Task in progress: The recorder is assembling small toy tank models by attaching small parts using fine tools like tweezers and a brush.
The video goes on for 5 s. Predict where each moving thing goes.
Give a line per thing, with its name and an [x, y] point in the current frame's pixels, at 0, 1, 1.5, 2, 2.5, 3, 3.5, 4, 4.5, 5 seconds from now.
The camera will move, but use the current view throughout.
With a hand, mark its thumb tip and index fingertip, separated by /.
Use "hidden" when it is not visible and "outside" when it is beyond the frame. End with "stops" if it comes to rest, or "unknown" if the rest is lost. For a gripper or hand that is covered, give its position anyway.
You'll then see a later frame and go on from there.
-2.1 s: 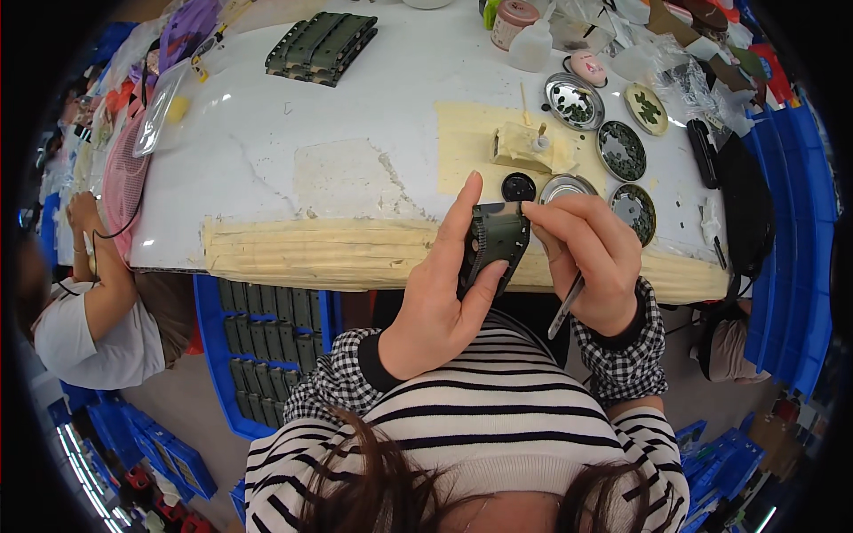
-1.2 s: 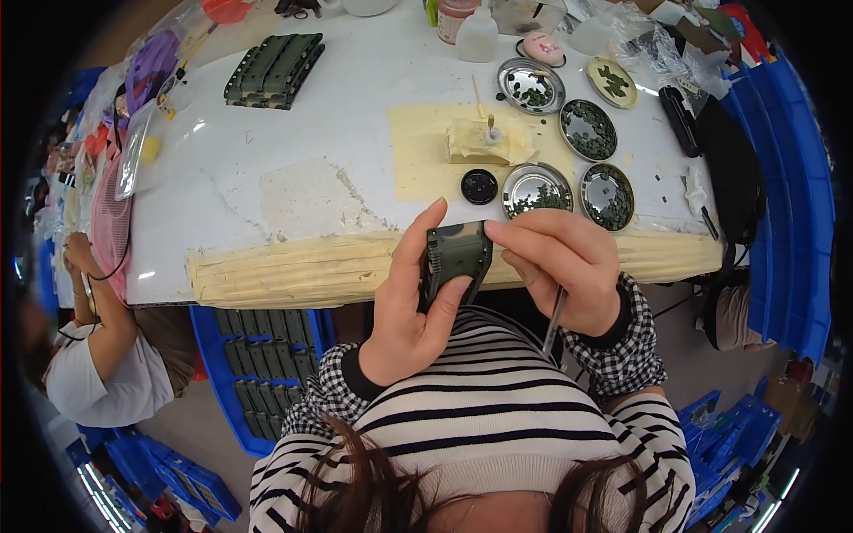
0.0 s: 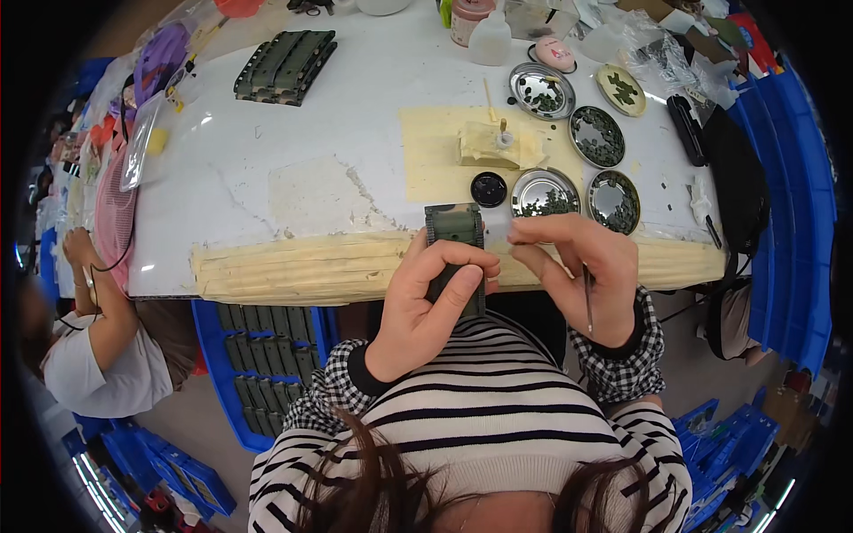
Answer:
green camouflage toy tank hull: [456, 256] [437, 260] [438, 259] [446, 250] [427, 259] [437, 271] [444, 279] [440, 279] [426, 242] [442, 263]
metal tweezers: [588, 293] [514, 288] [503, 308] [556, 280] [600, 188] [639, 212] [597, 224] [608, 209] [610, 216] [575, 248]
thin glue applicator needle: [503, 129] [503, 129] [503, 129] [503, 129] [503, 129] [537, 150] [499, 203] [513, 182] [529, 152] [490, 218]
left hand: [471, 269]/[486, 263] [455, 267]/[426, 189] [449, 268]/[436, 196] [456, 266]/[441, 194] [440, 254]/[438, 197] [421, 239]/[462, 203] [424, 241]/[478, 213] [417, 239]/[469, 207] [445, 256]/[440, 191] [473, 268]/[472, 204]
right hand: [528, 249]/[527, 228] [468, 231]/[466, 213] [468, 244]/[458, 218] [489, 244]/[487, 216] [551, 145]/[549, 120] [568, 135]/[564, 129] [529, 187]/[517, 177] [546, 161]/[537, 155] [549, 146]/[554, 142] [503, 201]/[503, 192]

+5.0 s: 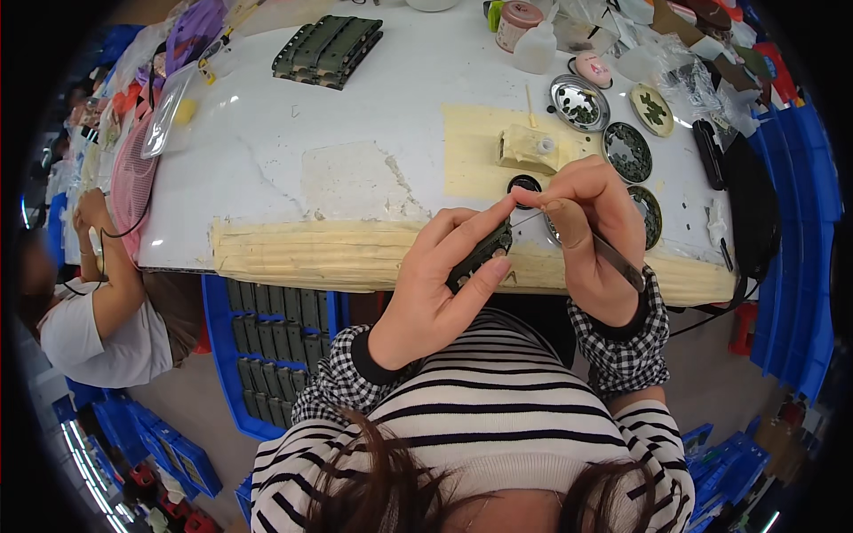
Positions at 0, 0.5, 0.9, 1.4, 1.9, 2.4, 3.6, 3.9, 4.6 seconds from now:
green camouflage toy tank hull: [482, 256] [492, 240] [495, 252] [437, 238] [321, 151] [318, 159] stops
green camouflage toy tank hull: [339, 47] [339, 47] [339, 47] [339, 47] [339, 47] [363, 9] [452, 255] [468, 251] [521, 263]
metal tweezers: [608, 253] [629, 203] [575, 175] [674, 271] [695, 279] [689, 268] [636, 208] [633, 213] [611, 238]
thin glue applicator needle: [530, 217] [566, 151] [552, 136] stops
left hand: [506, 266]/[510, 204] [488, 264]/[496, 200] [465, 267]/[493, 204] [411, 215]/[438, 174] [343, 144]/[309, 120] [368, 33]/[345, 32] [449, 243]/[445, 203] [458, 234]/[464, 204] [499, 217]/[514, 254]
right hand: [545, 202]/[545, 194] [585, 143]/[586, 143] [560, 143]/[562, 126] [705, 246]/[617, 182] [754, 316]/[678, 236] [666, 250]/[679, 224] [607, 194]/[603, 195] [605, 197]/[601, 197] [574, 233]/[549, 230]

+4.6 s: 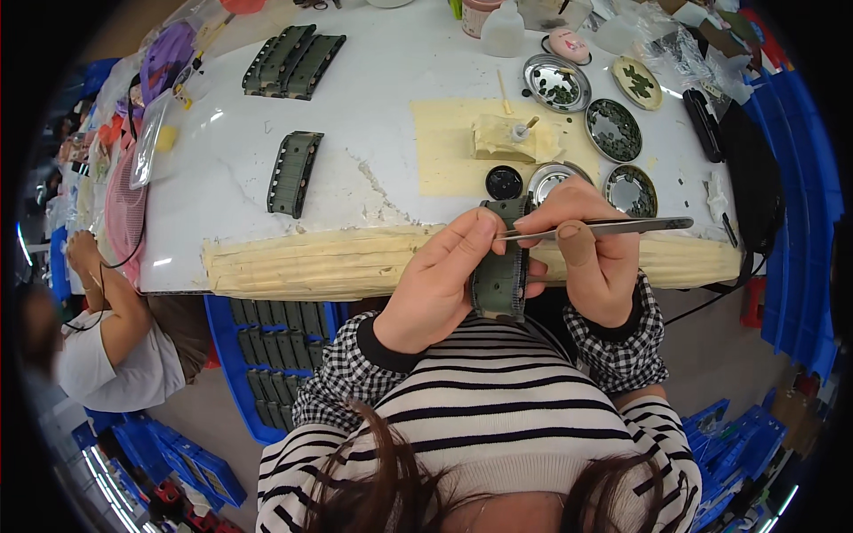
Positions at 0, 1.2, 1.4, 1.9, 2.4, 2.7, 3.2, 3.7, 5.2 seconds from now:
green camouflage toy tank hull: [501, 261] [478, 244] [474, 242] [450, 231] [401, 234] [399, 233] [414, 230] [413, 233] [422, 238]
metal tweezers: [596, 228] [576, 282] [569, 282] [603, 230] [570, 204] [570, 203] [573, 271] [568, 272] [563, 301]
left hand: [476, 214]/[496, 251] [462, 214]/[491, 237] [458, 212]/[487, 234] [454, 219]/[440, 162] [413, 229]/[415, 181] [404, 227]/[401, 184] [414, 213]/[420, 184] [415, 213]/[416, 186] [417, 221]/[423, 188]
right hand: [553, 226]/[527, 224] [511, 282]/[509, 240] [504, 281]/[502, 239] [579, 209]/[549, 203] [530, 186]/[523, 182] [532, 186]/[525, 181] [530, 262]/[509, 244] [520, 262]/[502, 243] [506, 298]/[499, 258]

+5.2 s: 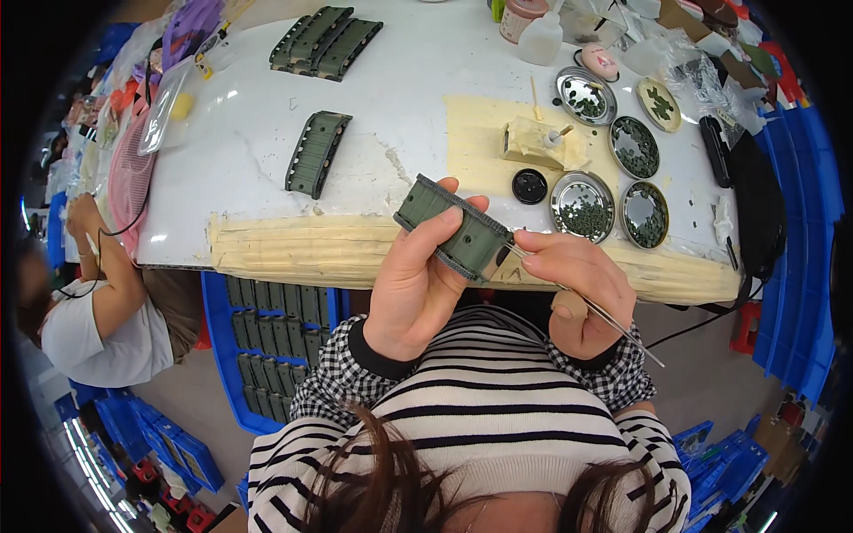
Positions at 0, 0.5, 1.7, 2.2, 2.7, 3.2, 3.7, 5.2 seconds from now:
green camouflage toy tank hull: [454, 229] [457, 231] [420, 197] [442, 189] [409, 202] [409, 211] [435, 214] [534, 261]
metal tweezers: [586, 302] [584, 312] [620, 291] [610, 308] [589, 500] [588, 494] [629, 275] [586, 315]
left hand: [445, 213]/[451, 182] [444, 216]/[449, 185] [387, 183]/[406, 138] [379, 163]/[451, 168] [363, 181]/[450, 173] [363, 188]/[450, 174] [409, 205]/[420, 161] [503, 222]/[527, 247]
right hand: [531, 297]/[529, 256] [532, 285]/[531, 255] [619, 299]/[572, 253] [571, 296]/[548, 270] unknown

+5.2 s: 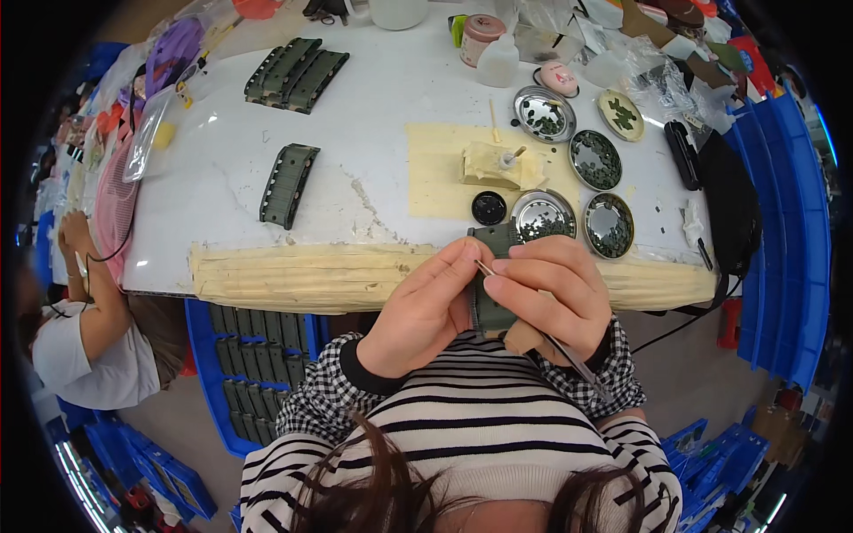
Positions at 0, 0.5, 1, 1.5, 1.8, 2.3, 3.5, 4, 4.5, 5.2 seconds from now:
green camouflage toy tank hull: [493, 280] [477, 271] [451, 263] [344, 248] [345, 254] [353, 254] [443, 269] [448, 270] [447, 272] [405, 250]
metal tweezers: [544, 329] [564, 296] [600, 251] [464, 202] [439, 174] [452, 183] [523, 326] [536, 300] [538, 298] [557, 225]
left hand: [461, 244]/[485, 267] [453, 241]/[471, 274] [419, 234]/[439, 268] [303, 236]/[332, 250] [307, 240]/[339, 257] [323, 237]/[356, 251] [428, 248]/[445, 278] [435, 242]/[447, 281] [439, 248]/[447, 285] [409, 258]/[391, 198]
right hand: [491, 336]/[492, 282] [507, 310]/[498, 265] [591, 241]/[544, 226] [423, 207]/[418, 197] [404, 183]/[400, 181] [410, 189]/[397, 188] [468, 339]/[458, 281] [496, 310]/[469, 268] [478, 310]/[469, 274] [525, 211]/[513, 203]

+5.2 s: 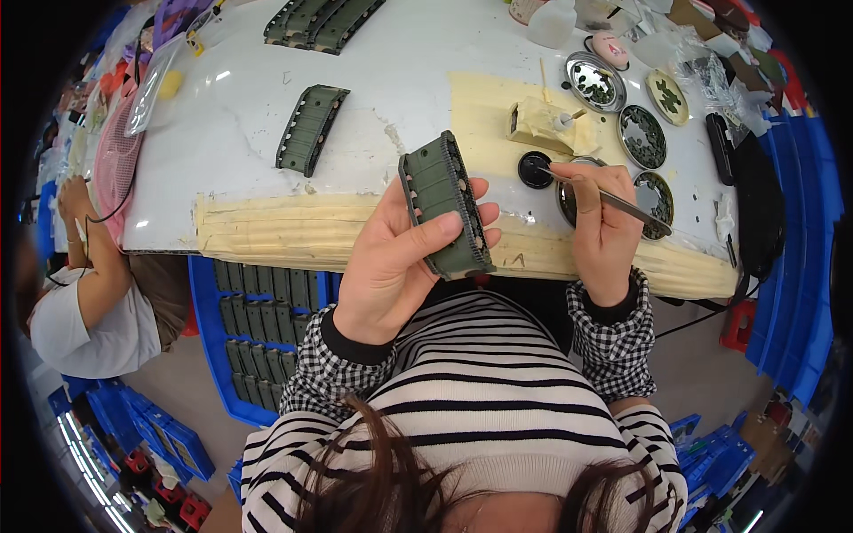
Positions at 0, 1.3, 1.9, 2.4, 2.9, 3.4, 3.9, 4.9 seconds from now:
green camouflage toy tank hull: [444, 207] [450, 201] [452, 203] [455, 205] [451, 195] [459, 191] stops
metal tweezers: [606, 199] [588, 287] [581, 294] [579, 310] [630, 290] [581, 325] [580, 320] [585, 315]
left hand: [451, 215]/[429, 149] [446, 190]/[453, 166] [449, 189]/[457, 166] [450, 193]/[458, 163] [431, 182]/[457, 150] [436, 195]/[463, 137] [442, 198]/[461, 133] [446, 201]/[466, 140]
right hand: [574, 178]/[561, 168] [545, 271]/[518, 244] [529, 279]/[513, 248] [519, 310]/[512, 256] [639, 323]/[578, 247] [524, 319]/[519, 268] [525, 335]/[519, 265] [529, 316]/[520, 267]

